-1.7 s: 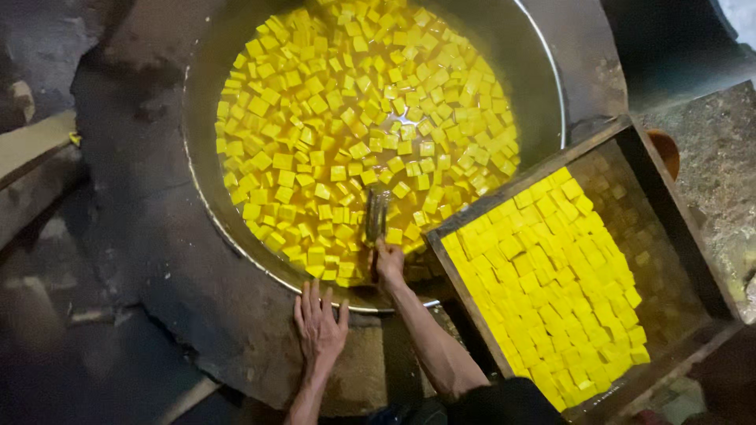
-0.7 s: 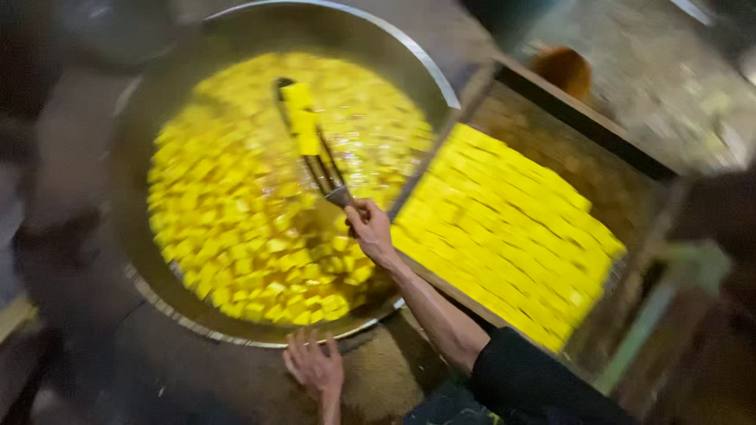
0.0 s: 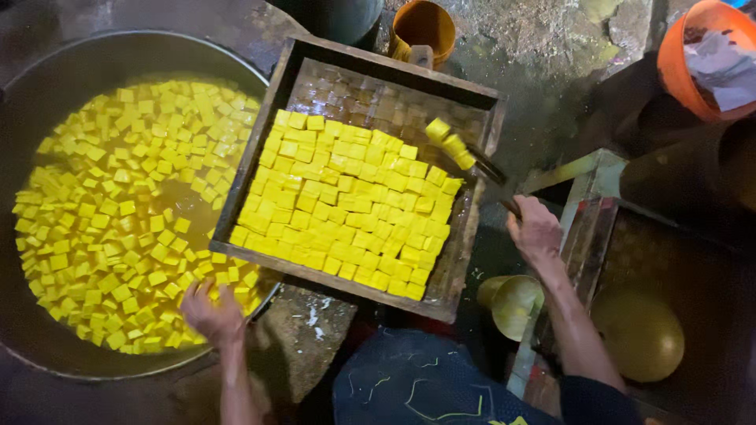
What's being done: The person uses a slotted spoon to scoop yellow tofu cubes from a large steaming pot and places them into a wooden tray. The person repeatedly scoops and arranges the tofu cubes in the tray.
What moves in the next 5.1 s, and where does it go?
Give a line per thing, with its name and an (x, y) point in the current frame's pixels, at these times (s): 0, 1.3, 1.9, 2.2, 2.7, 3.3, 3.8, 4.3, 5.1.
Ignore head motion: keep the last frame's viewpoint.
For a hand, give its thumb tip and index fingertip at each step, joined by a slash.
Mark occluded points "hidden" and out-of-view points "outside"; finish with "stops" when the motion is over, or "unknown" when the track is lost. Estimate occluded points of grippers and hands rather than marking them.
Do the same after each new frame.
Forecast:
long slotted metal spoon: (480, 162) (530, 194) (194, 236) (222, 244) (187, 211) (228, 215) (219, 208) (216, 240) (177, 208)
scoop of yellow tofu cubes: hidden hidden hidden hidden (168, 193) (222, 207) (210, 195) (210, 234) (164, 192)
left hand: (223, 284)/(212, 280) (409, 235)/(406, 216) (204, 307)/(187, 307) (216, 313)/(199, 315) (229, 319)/(219, 322) (231, 320)/(222, 322) (238, 319)/(231, 323) (232, 318)/(224, 320) (232, 321)/(222, 326)
right hand: (509, 212)/(517, 197) (531, 260)/(529, 258) (240, 254)/(251, 266) (232, 254)/(249, 266) (206, 235)/(218, 236) (223, 226)/(250, 236) (221, 223)/(243, 220) (237, 259)/(255, 262) (183, 230)/(202, 234)

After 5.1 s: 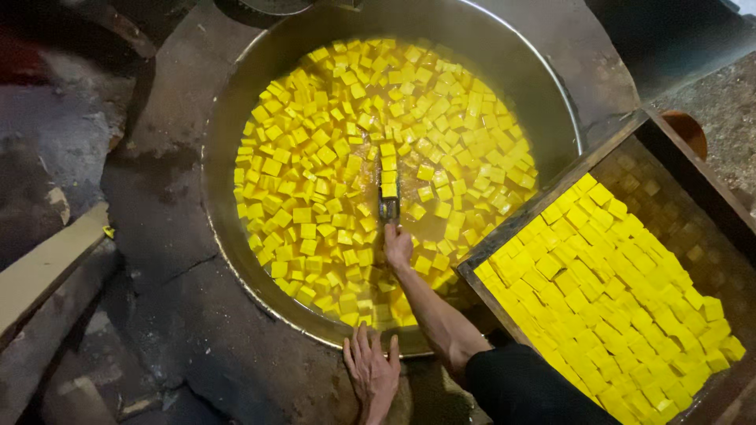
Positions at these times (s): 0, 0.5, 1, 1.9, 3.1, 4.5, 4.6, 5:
long slotted metal spoon: (389, 191) (406, 205) (425, 214) (650, 222) (686, 243) (408, 197) (414, 192) (406, 250)
scoop of yellow tofu cubes: (389, 170) (407, 181) (428, 201) (645, 196) hidden hidden hidden hidden
left hand: (393, 339)/(375, 332) (392, 341)/(373, 332) (390, 341)/(373, 336) (369, 309)/(360, 302) (576, 246)/(579, 239) (384, 336)/(366, 328) stops
right hand: (385, 215)/(390, 225) (406, 247)/(406, 257) (420, 226)/(425, 235) (672, 265)/(676, 267) (697, 285)/(703, 286) (412, 219)/(420, 225) (420, 227)/(424, 229) (430, 285)/(434, 294)

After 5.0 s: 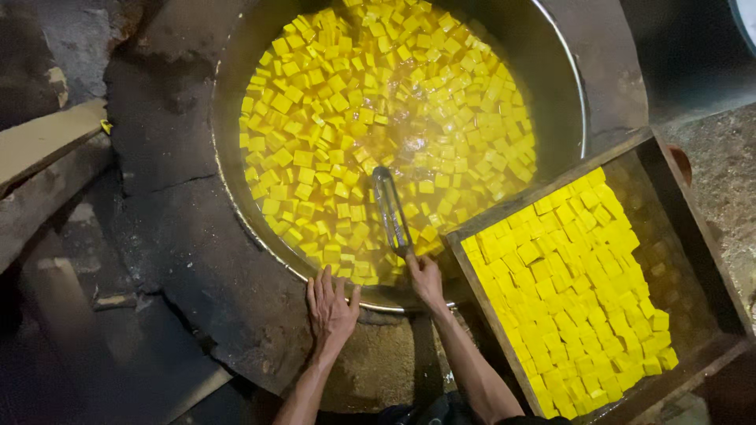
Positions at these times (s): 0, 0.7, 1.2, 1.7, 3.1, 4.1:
long slotted metal spoon: (392, 217) (370, 175) (410, 205) (411, 171) (498, 202) (669, 313)
scoop of yellow tofu cubes: hidden (357, 137) (409, 208) (413, 160) (499, 178) (631, 283)
left hand: (356, 288)/(340, 278) (355, 289)/(338, 278) (354, 291)/(337, 280) (353, 293)/(337, 284) (327, 280)/(307, 268) (554, 278)/(557, 267)
right hand: (408, 253)/(409, 263) (384, 223)/(384, 227) (408, 237)/(407, 249) (410, 203)/(410, 213) (504, 270)/(495, 270) (662, 362)/(677, 369)

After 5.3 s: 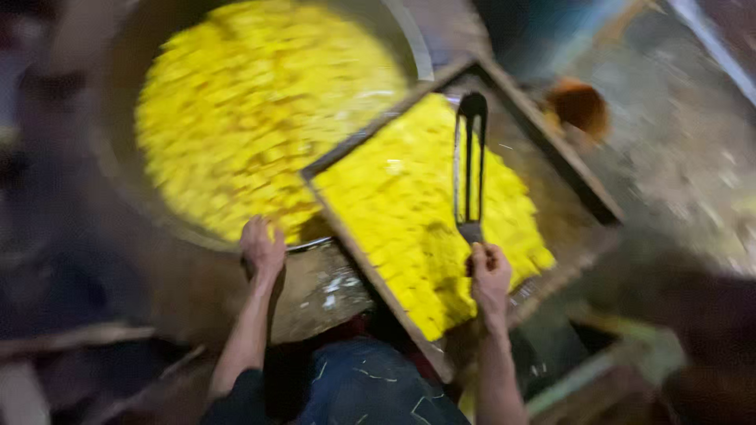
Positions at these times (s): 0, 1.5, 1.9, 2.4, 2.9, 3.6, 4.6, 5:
long slotted metal spoon: (470, 177) (276, 116) (411, 171) (564, 283) (605, 287) (570, 297) (277, 179) (261, 138)
scoop of yellow tofu cubes: hidden (268, 84) (404, 134) (547, 247) (531, 248) hidden hidden hidden
left hand: (279, 221)/(269, 211) (281, 259)/(272, 256) (263, 252)/(255, 252) (288, 218)/(284, 211) (529, 267)/(538, 250) (485, 278)/(498, 264) (255, 239)/(243, 232) (257, 248)/(245, 242)
right hand: (476, 247)/(472, 252) (283, 155)/(288, 162) (429, 233)/(428, 233) (572, 333)/(589, 339) (591, 346)/(597, 350) (556, 355)/(549, 360) (280, 195)/(288, 212) (269, 172)/(273, 179)

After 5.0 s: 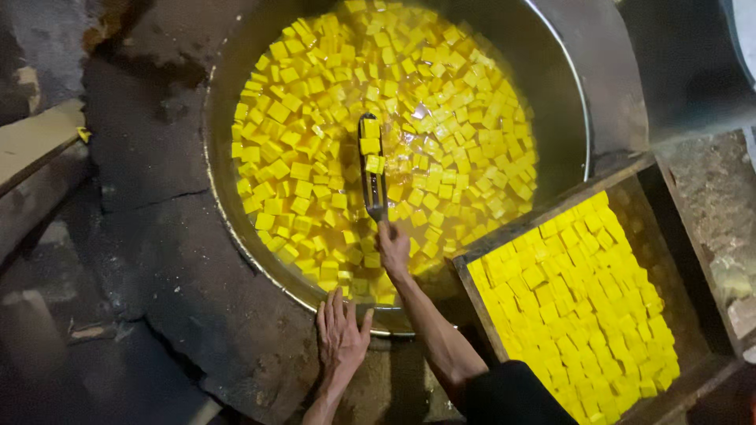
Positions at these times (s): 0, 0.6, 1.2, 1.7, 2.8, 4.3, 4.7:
long slotted metal spoon: (373, 176) (398, 199) (546, 211) (622, 247) (530, 213) (402, 234) (368, 174)
scoop of yellow tofu cubes: (372, 146) (395, 180) (553, 182) (617, 222) hidden hidden hidden
scoop of yellow tofu cubes: hidden hidden hidden hidden hidden (402, 223) (366, 156)
left hand: (369, 313)/(350, 300) (364, 314)/(346, 303) (394, 307)/(384, 288) (490, 326)/(488, 301) (427, 297)/(415, 276) (363, 324)/(345, 303) (354, 324)/(337, 307)
right hand: (379, 219)/(377, 224) (398, 227)/(402, 232) (544, 276)/(535, 277) (631, 290)/(633, 292) (527, 292)/(519, 293) (413, 265)/(417, 274) (383, 213)/(382, 216)

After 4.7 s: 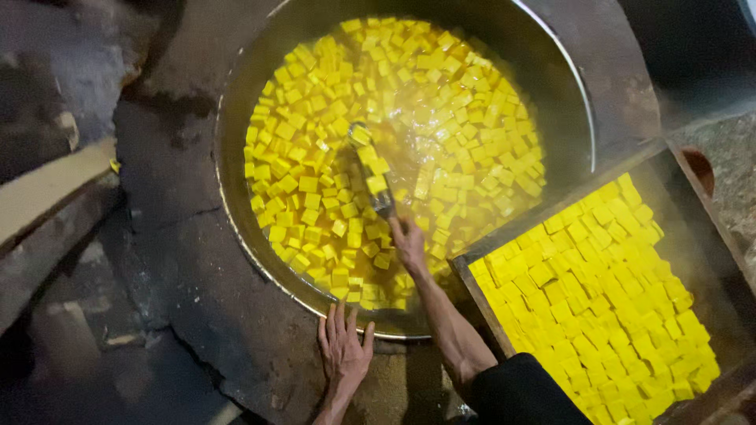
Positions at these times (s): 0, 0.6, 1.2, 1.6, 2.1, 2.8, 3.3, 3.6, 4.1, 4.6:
long slotted metal spoon: (374, 178) (571, 244) (680, 292) (687, 290) (677, 340) (665, 317) (504, 217) (398, 253) (375, 228) (401, 225)
scoop of yellow tofu cubes: (370, 161) (582, 226) (670, 275) (671, 276) (674, 283) hidden hidden hidden hidden hidden
scoop of yellow tofu cubes: hidden hidden hidden hidden hidden hidden hidden hidden (371, 207) (397, 211)
left hand: (369, 326)/(352, 309) (467, 330)/(461, 303) (483, 323)/(479, 296) (476, 321)/(474, 295) (542, 295)/(548, 272) (586, 276)/(600, 254) (369, 307)/(356, 288) (382, 307)/(362, 291) (389, 326)/(370, 312) (388, 331)/(372, 319)
right hand: (391, 216)/(391, 219) (593, 307)/(591, 301) (685, 343)/(701, 347) (678, 342)/(695, 348) (697, 407)/(715, 412) (683, 374)/(700, 377) (515, 296)/(507, 300) (425, 284)/(436, 287) (380, 245)/(384, 252) (410, 261)/(412, 271)

